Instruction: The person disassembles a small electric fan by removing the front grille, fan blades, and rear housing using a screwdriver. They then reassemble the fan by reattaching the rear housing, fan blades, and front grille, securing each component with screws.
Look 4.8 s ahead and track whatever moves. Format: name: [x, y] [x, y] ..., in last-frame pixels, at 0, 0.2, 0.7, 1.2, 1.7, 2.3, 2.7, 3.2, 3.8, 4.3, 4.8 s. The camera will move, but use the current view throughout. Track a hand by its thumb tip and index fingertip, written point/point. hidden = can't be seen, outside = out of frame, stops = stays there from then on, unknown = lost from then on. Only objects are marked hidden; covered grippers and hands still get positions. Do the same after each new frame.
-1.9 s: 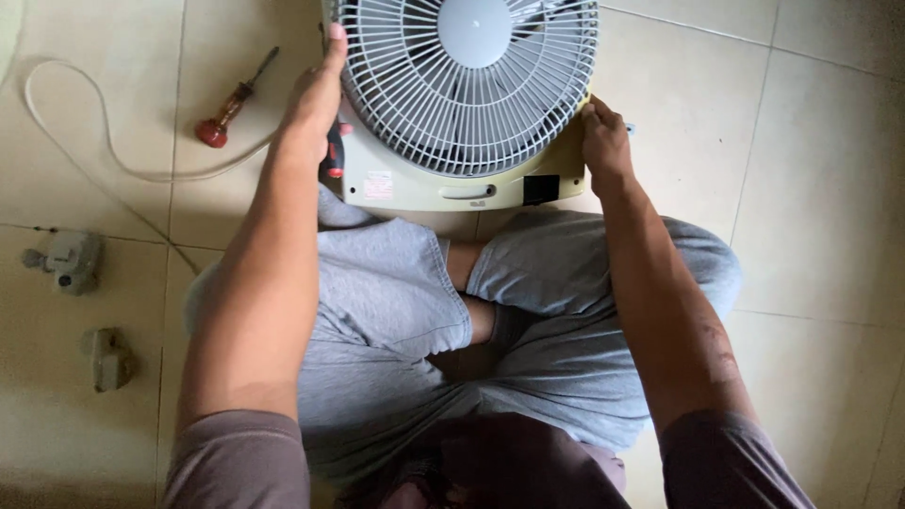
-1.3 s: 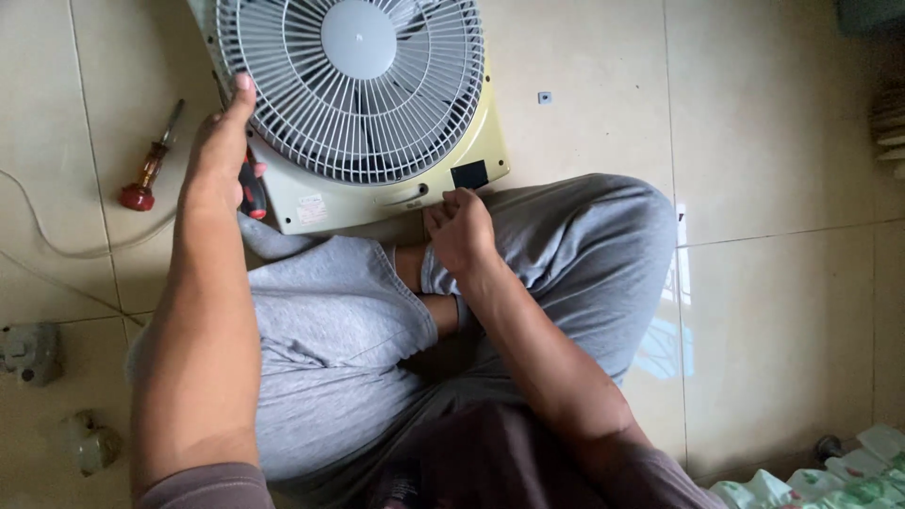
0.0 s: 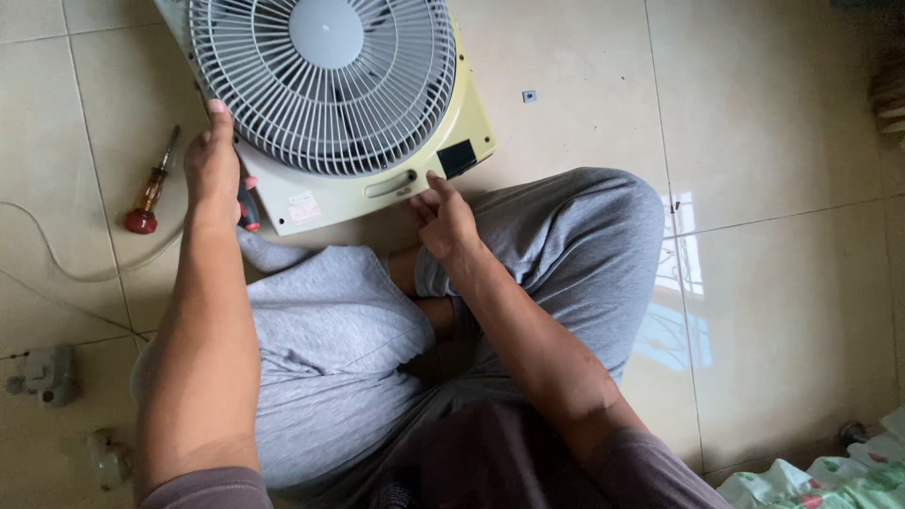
yellowed fan housing with grey grille: [328, 78] [320, 78] [314, 69] [320, 68] [328, 70] [331, 63] [322, 57] [320, 59] [323, 62] [317, 62] [328, 65]
black and red screwdriver: [246, 202] [247, 204] [243, 193] [249, 190] [249, 199] [236, 180] [228, 163] [227, 156] [228, 150] [224, 150] [222, 171]
white power cord: [57, 266] [57, 266] [57, 266] [57, 266] [57, 266] [57, 266] [57, 266] [456, 69] [475, 73] [465, 66] [463, 103]
left hand: [216, 100]/[233, 125] [239, 103]/[238, 122] [216, 92]/[230, 119] [227, 91]/[240, 118] [233, 103]/[236, 117] [241, 100]/[233, 100] [230, 96]/[225, 95] [230, 95]/[216, 90] [230, 92]/[215, 87] [221, 88]/[217, 98] [221, 91]/[229, 116]
right hand: [432, 175]/[427, 182] [426, 178]/[420, 185] [419, 173]/[415, 179] [420, 166]/[417, 182] [462, 116]/[472, 101] [464, 71]/[461, 53] [484, 81]/[465, 64] [471, 65]/[469, 65] [481, 86]/[481, 73] [473, 64]/[467, 73] [467, 121]/[471, 125]

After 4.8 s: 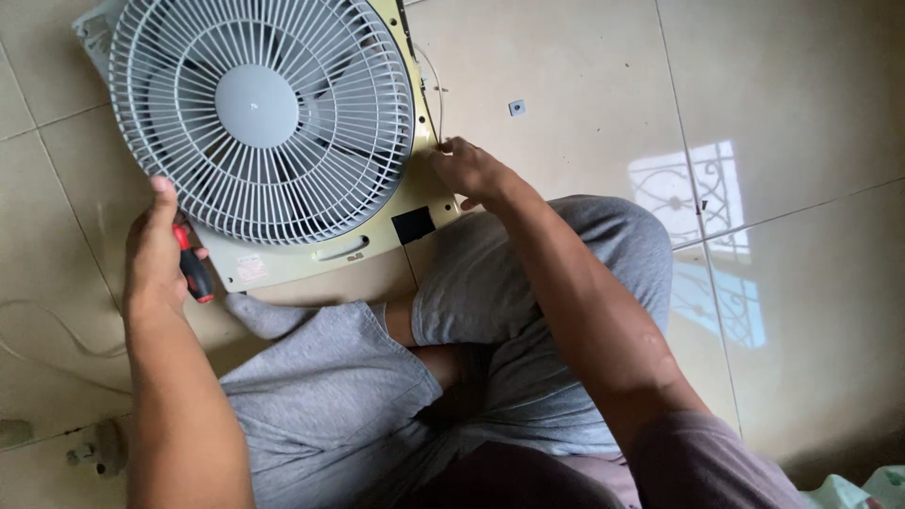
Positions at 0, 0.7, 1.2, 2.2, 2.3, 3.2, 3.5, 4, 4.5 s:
yellowed fan housing with grey grille: [271, 124] [273, 122] [274, 125] [271, 111] [261, 108] [270, 103] [289, 98] [281, 107] [286, 105]
black and red screwdriver: [187, 254] [177, 284] [174, 283] [171, 288] [170, 290] [175, 284] [250, 222] [325, 268] [410, 252]
white power cord: [440, 120] [67, 306] stops
left hand: [164, 179]/[187, 193] [127, 180]/[138, 172] [126, 178]/[149, 176] [171, 205]/[182, 223] [173, 211]/[182, 223] [168, 211]/[176, 220] [265, 218]/[242, 203] [412, 250]/[408, 200] [411, 252]/[405, 198]
right hand: [435, 154]/[446, 152] [460, 85]/[445, 88] [471, 69]/[440, 65] [444, 127]/[428, 134] [425, 121]/[428, 133] [403, 167]/[426, 192] [406, 159]/[431, 184] [399, 171]/[434, 183] [423, 91]/[435, 94]

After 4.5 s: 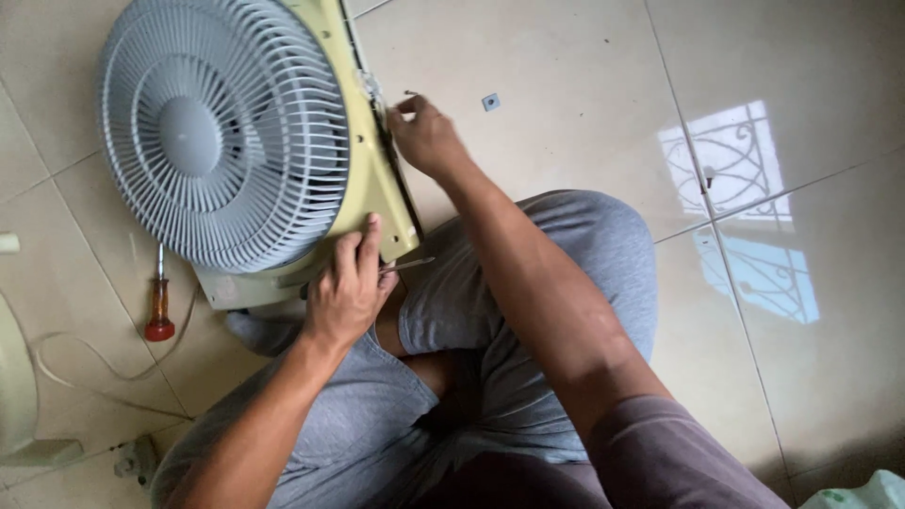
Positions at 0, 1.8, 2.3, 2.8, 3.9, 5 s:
yellowed fan housing with grey grille: [247, 144] [253, 97] [247, 112] [242, 130] [227, 115] [261, 144]
black and red screwdriver: [387, 267] [367, 274] [375, 289] [388, 273] [367, 268] [334, 284]
left hand: [391, 267]/[374, 216] [384, 242]/[347, 202] [390, 258]/[356, 218] [386, 252]/[366, 214] [368, 240]/[342, 198] [346, 264]/[316, 209]
right hand: [388, 107]/[403, 107] outside/[395, 9] unknown

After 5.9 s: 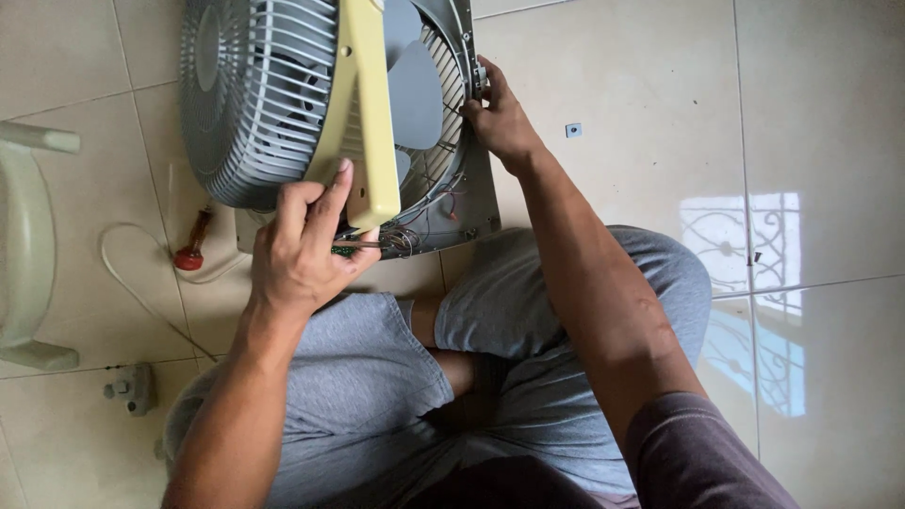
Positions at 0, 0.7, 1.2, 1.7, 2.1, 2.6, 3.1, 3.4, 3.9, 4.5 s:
yellowed fan housing with grey grille: [286, 99] [281, 109] [285, 115] [288, 120] [287, 123] [287, 129] [281, 133] stops
black and red screwdriver: [344, 243] [346, 240] [349, 240] [355, 240] [354, 239] [358, 244] [355, 242] [353, 240] [363, 244] [373, 250]
left hand: [367, 229]/[347, 164] [367, 224]/[346, 160] [371, 225]/[352, 161] [375, 222]/[356, 162] [378, 219]/[356, 161] [382, 225]/[359, 166] [378, 223]/[357, 165] [379, 222]/[355, 162] [379, 225]/[362, 168] [388, 229]/[372, 175]
right hand: [472, 100]/[480, 56] [467, 123]/[489, 45] [474, 121]/[497, 69] [469, 102]/[486, 63] [470, 105]/[483, 72] [474, 88]/[481, 78] [473, 104]/[477, 78] [471, 100]/[476, 74] [471, 61]/[483, 56] [469, 58]/[482, 54]

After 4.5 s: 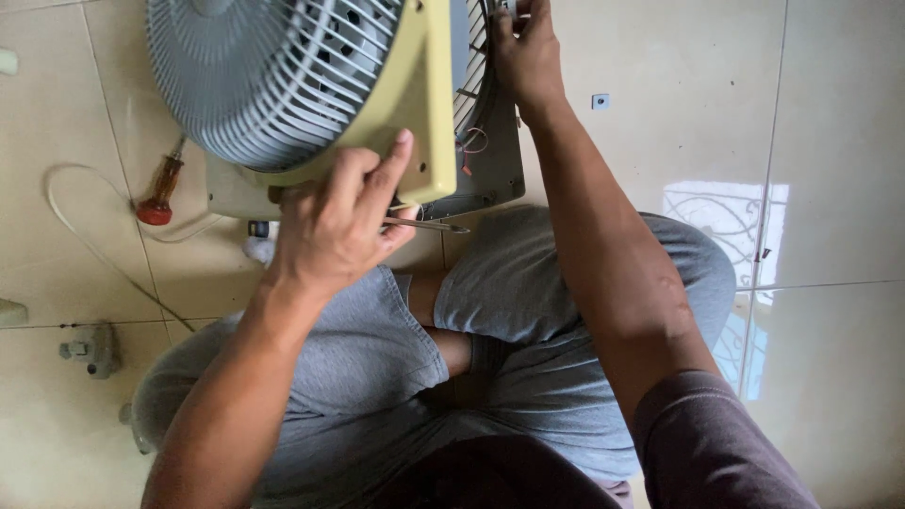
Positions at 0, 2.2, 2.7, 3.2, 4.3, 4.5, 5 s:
yellowed fan housing with grey grille: [300, 79] outside outside outside outside outside outside
black and red screwdriver: [396, 221] [382, 233] [387, 235] [388, 231] [379, 244] [403, 256] [277, 204]
left hand: [412, 198]/[404, 133] [404, 191]/[391, 137] [413, 196]/[396, 145] [399, 188]/[393, 132] [391, 209]/[390, 157] [390, 208]/[390, 155] [401, 210]/[402, 142]
right hand: [502, 9]/[516, 5] outside unknown

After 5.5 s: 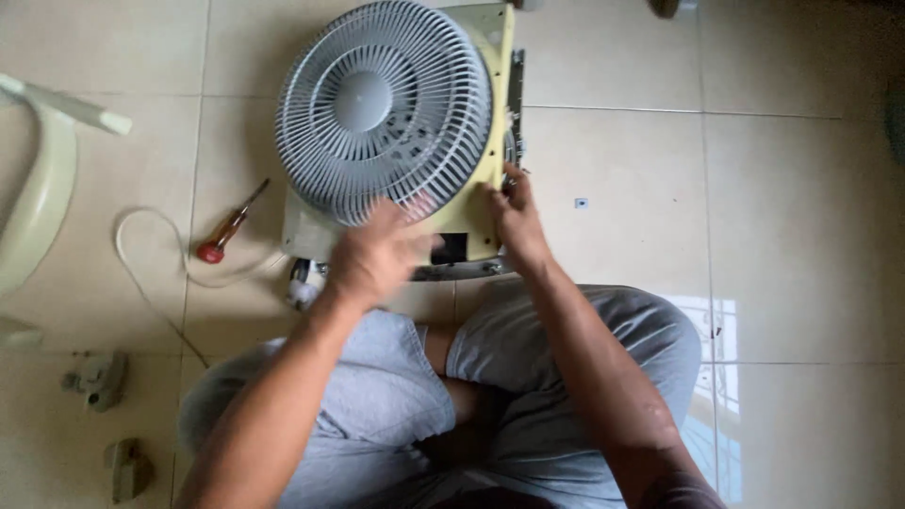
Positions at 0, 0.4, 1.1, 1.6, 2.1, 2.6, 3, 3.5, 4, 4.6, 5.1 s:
yellowed fan housing with grey grille: [396, 130] [394, 141] [403, 149] [408, 158] [405, 160] [408, 162] [409, 164] [411, 167] stops
black and red screwdriver: [307, 223] [282, 213] [288, 221] [300, 224] [300, 227] [303, 230] [300, 229] [306, 228] [309, 232] [308, 233] [290, 221]
left hand: [421, 239]/[418, 202] [279, 192]/[292, 184] [283, 190]/[299, 174] [295, 185]/[300, 163] [302, 189]/[307, 165] [306, 188]/[310, 169] [305, 189]/[309, 165] [308, 181]/[307, 160] [305, 178]/[304, 164] [298, 176]/[308, 167] [297, 155]/[307, 173]
right hand: [491, 184]/[501, 159] [495, 167]/[508, 152] [519, 175]/[523, 158] [510, 182]/[508, 176] [515, 171]/[505, 172] [518, 168]/[500, 172] [518, 172]/[503, 175] [518, 172]/[504, 173] [518, 168]/[512, 167] [517, 161]/[507, 154] [519, 144]/[495, 145]

